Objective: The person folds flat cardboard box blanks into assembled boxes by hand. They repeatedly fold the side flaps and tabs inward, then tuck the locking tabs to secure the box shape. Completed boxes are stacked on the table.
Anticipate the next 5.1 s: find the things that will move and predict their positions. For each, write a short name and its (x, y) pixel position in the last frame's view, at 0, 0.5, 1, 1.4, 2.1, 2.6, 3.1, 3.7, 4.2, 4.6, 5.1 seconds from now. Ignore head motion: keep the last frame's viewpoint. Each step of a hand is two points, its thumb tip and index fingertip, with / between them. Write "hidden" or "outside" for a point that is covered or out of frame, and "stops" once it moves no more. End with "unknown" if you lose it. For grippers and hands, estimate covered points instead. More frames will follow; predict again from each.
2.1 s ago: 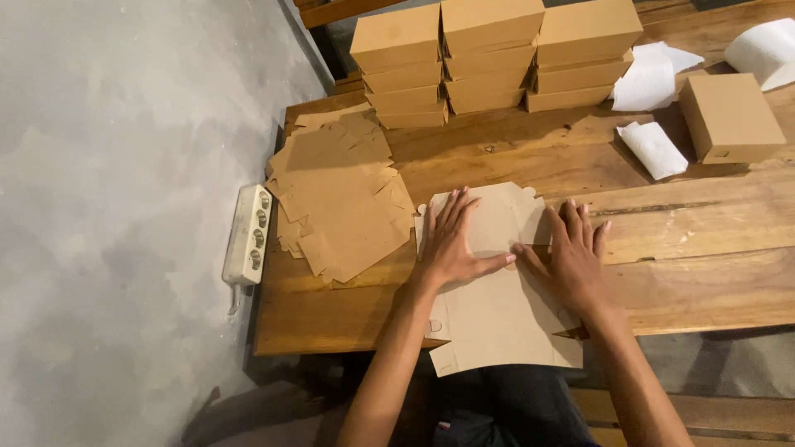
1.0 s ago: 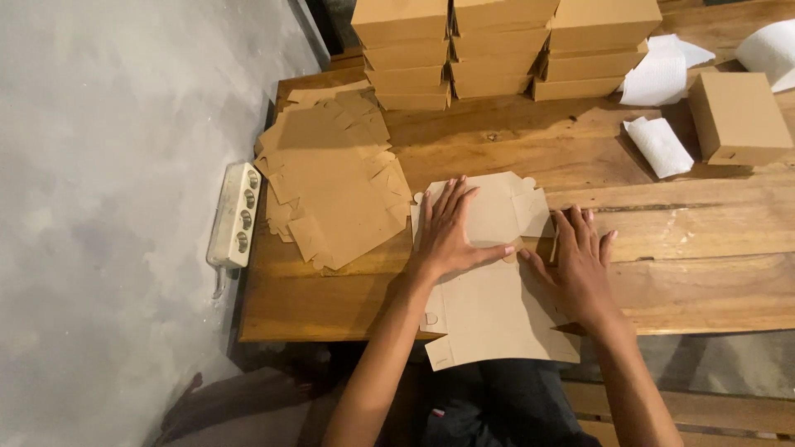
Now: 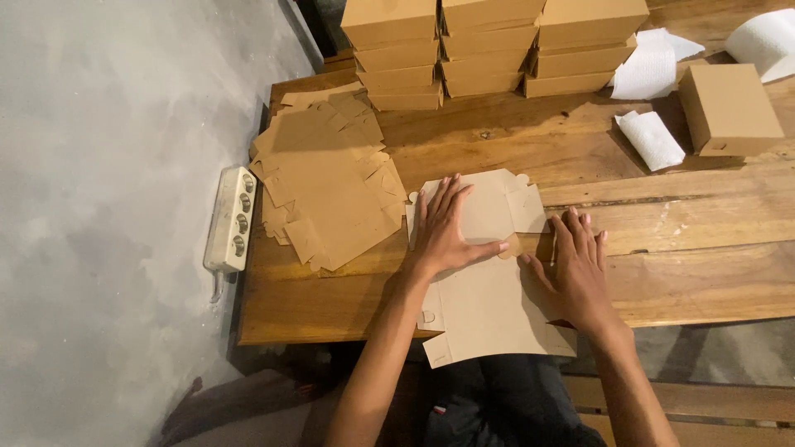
left hand: (508, 250)/(472, 188) (509, 252)/(472, 187) (469, 235)/(448, 194) (446, 289)/(417, 256) (468, 293)/(457, 259) (440, 267)/(445, 253) (440, 251)/(429, 220) (440, 262)/(428, 227) (440, 251)/(431, 218) (439, 269)/(423, 235) (441, 246)/(423, 214)
right hand: (522, 258)/(554, 218) (508, 228)/(539, 195) (510, 266)/(506, 226) (513, 260)/(508, 223) (508, 263)/(494, 230) (496, 280)/(460, 267) stops

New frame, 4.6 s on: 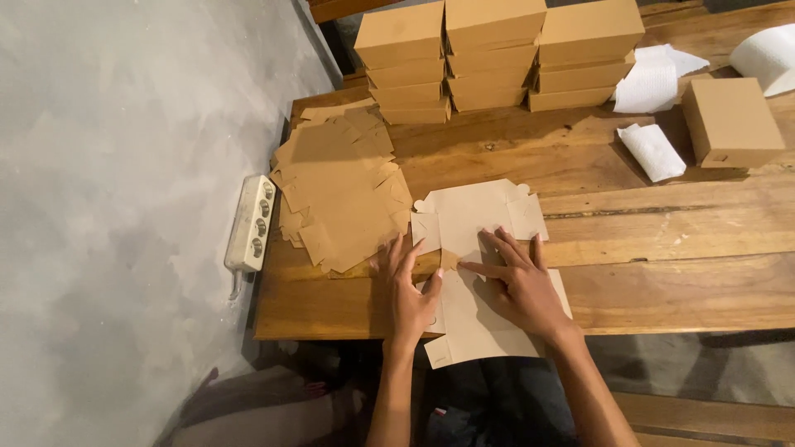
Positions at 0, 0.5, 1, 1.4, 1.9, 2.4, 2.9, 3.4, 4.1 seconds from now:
flat cardboard box blank: (484, 272) (485, 270) (484, 270) (485, 271) (485, 271) (483, 284) (485, 301) (476, 229) (476, 252)
left hand: (439, 271)/(425, 238) (442, 250)/(426, 219) (440, 269)/(427, 236) (442, 262)/(439, 229) (439, 262)/(453, 245) (436, 273)/(444, 265) (433, 284)/(439, 265) (430, 252)/(424, 241) (511, 282)/(498, 229)
right hand: (496, 283)/(464, 270) (494, 283)/(464, 269) (494, 282)/(464, 269) (502, 269)/(485, 234) (530, 258)/(514, 241) (539, 270)/(519, 258) (545, 277)/(525, 268) (524, 245)/(531, 255) (517, 251)/(519, 239)

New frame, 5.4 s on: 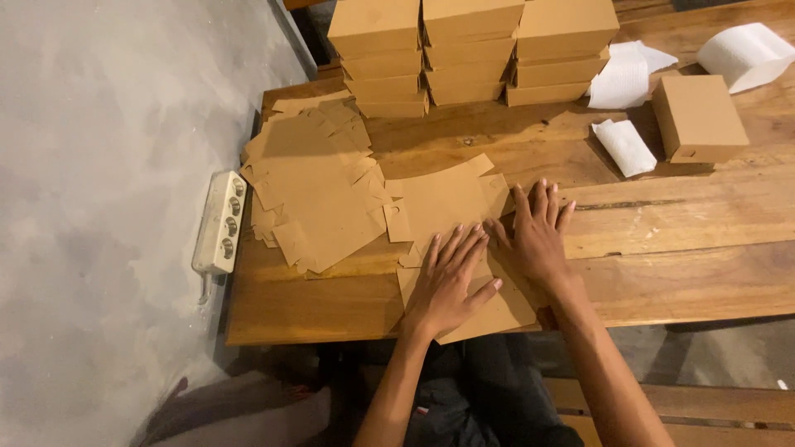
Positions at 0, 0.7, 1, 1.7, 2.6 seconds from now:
right hand: (488, 223)/(516, 188) (488, 236)/(519, 203) (488, 222)/(516, 188) (489, 245)/(521, 211) (488, 232)/(516, 198)

